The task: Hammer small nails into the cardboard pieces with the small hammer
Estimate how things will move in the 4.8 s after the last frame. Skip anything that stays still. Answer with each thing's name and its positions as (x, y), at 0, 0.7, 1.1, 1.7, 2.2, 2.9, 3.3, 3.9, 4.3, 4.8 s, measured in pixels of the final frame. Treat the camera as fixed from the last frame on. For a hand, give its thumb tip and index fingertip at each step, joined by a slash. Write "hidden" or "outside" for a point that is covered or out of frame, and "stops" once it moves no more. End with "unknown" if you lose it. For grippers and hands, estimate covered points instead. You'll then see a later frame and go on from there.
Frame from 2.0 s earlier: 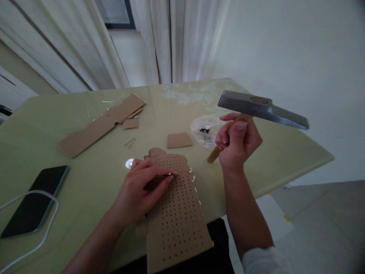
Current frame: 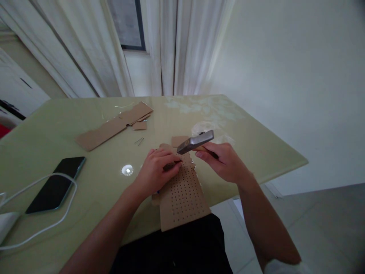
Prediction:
small hammer with wooden handle: (202, 148) (201, 149) (200, 152) (203, 149) (198, 157) (199, 153) (195, 158) (208, 137) (221, 120) (246, 116)
left hand: (179, 163)/(181, 164) (181, 163)/(182, 165) (181, 164)/(182, 165) (181, 164)/(182, 166) (188, 178)/(183, 164) (185, 174)/(183, 166) (186, 175)/(182, 161) (175, 159)/(174, 150) (145, 147)/(141, 140) (144, 146)/(141, 147)
right hand: (196, 152)/(201, 159) (197, 154)/(204, 158) (197, 156)/(203, 161) (197, 155)/(205, 162) (196, 159)/(201, 163) (195, 159)/(201, 162) (194, 162)/(200, 167) (201, 141)/(201, 147) (217, 120)/(210, 122) (245, 116)/(230, 121)

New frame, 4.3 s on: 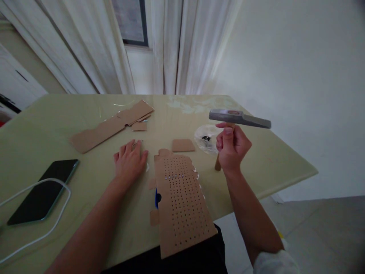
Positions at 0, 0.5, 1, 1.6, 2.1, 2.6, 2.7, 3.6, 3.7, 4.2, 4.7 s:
small hammer with wooden handle: (230, 126) (260, 124) (268, 127) (270, 129) (270, 130) (268, 130) (268, 130) (268, 130) (268, 130) (267, 129) (257, 137)
small nail: (138, 145) (142, 146) (141, 144) (179, 151) (191, 163) (189, 166) stops
left hand: (144, 150)/(140, 142) (143, 149)/(140, 150) (137, 146)/(137, 147) (176, 148)/(176, 149) (189, 167)/(195, 170) (187, 170)/(193, 173) (187, 169)/(194, 173) (188, 169)/(195, 174) (187, 169)/(195, 174) (187, 169)/(194, 174) (186, 172)/(192, 175)
right hand: (227, 127)/(217, 128) (258, 123)/(240, 128) (265, 127)/(246, 131) (268, 130)/(248, 132) (268, 130)/(248, 133) (265, 131)/(246, 133) (265, 130)/(246, 133) (265, 130)/(246, 129) (263, 131)/(245, 125) (263, 129)/(246, 132) (253, 138)/(237, 139)

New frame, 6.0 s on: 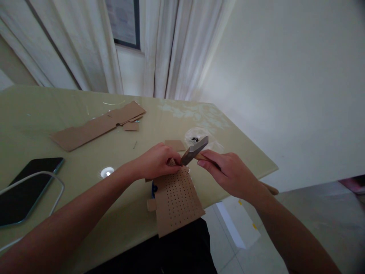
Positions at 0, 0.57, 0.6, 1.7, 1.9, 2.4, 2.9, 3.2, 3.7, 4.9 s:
small hammer with wooden handle: (200, 156) (207, 153) (205, 153) (204, 155) (199, 161) (200, 160) (215, 137) (223, 127) (232, 124) (233, 124)
left hand: (179, 167)/(180, 170) (178, 168)/(182, 170) (178, 168)/(181, 171) (178, 169)/(178, 171) (181, 179)/(180, 167) (181, 181)/(181, 165) (177, 166)/(176, 154) (132, 134)/(130, 136) (134, 145)/(131, 148) (134, 142)/(134, 145)
right hand: (198, 160)/(198, 161) (202, 158)/(198, 157) (201, 159)/(198, 159) (199, 160)/(197, 160) (198, 164)/(196, 164) (195, 164)/(193, 165) (212, 140)/(207, 142) (222, 126)/(215, 129) (231, 123)/(223, 128) (232, 124)/(223, 127)

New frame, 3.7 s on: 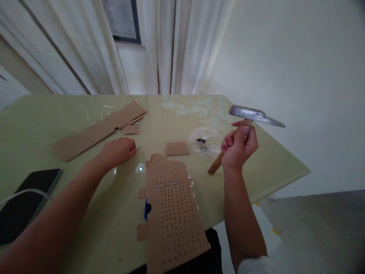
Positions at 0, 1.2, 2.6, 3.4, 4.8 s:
small nail: (138, 148) (136, 147) (188, 177) stops
left hand: (134, 150)/(131, 153) (134, 147)/(135, 149) (183, 173)/(188, 177) stops

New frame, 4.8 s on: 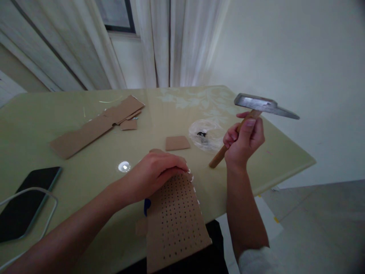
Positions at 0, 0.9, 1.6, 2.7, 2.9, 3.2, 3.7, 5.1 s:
small hammer with wooden handle: (254, 114) (254, 115) (215, 167) (216, 169) (210, 172) (221, 170) (220, 173) (204, 176)
left hand: (184, 168)/(189, 173) (185, 171)/(189, 174) (186, 173)/(184, 176) (190, 176)/(187, 177) (189, 177)/(186, 177) (188, 177)/(189, 174) (193, 191)/(185, 172) (196, 194)/(187, 172)
right hand: (254, 116)/(238, 121) (253, 116)/(238, 121) (212, 175)/(208, 173) (212, 176)/(209, 173) (211, 178)/(208, 176) (216, 179)/(215, 179) (215, 182)/(212, 179) (205, 183)/(202, 178)

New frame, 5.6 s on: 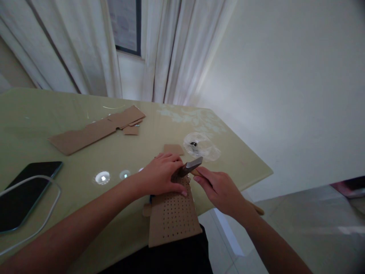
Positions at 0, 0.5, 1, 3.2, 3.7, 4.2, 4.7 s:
small hammer with wooden handle: (196, 172) (194, 173) (189, 173) (181, 154) (206, 185) stops
perforated cardboard piece: (173, 202) (173, 201) (173, 201) (171, 188) (171, 195) (182, 235) outside
blue plastic tray: hidden hidden hidden (152, 189) (153, 198) hidden hidden
left hand: (187, 195)/(182, 173) (187, 198)/(184, 171) (175, 203)/(184, 166) (153, 172)/(151, 159) (156, 179)/(156, 173) (153, 216)/(159, 199) outside/(145, 256)
right hand: (195, 176)/(192, 176) (192, 177)/(190, 177) (191, 177)/(188, 177) (172, 153)/(175, 149) (196, 187)/(188, 180) (201, 216)/(196, 196) (220, 267)/(203, 242)

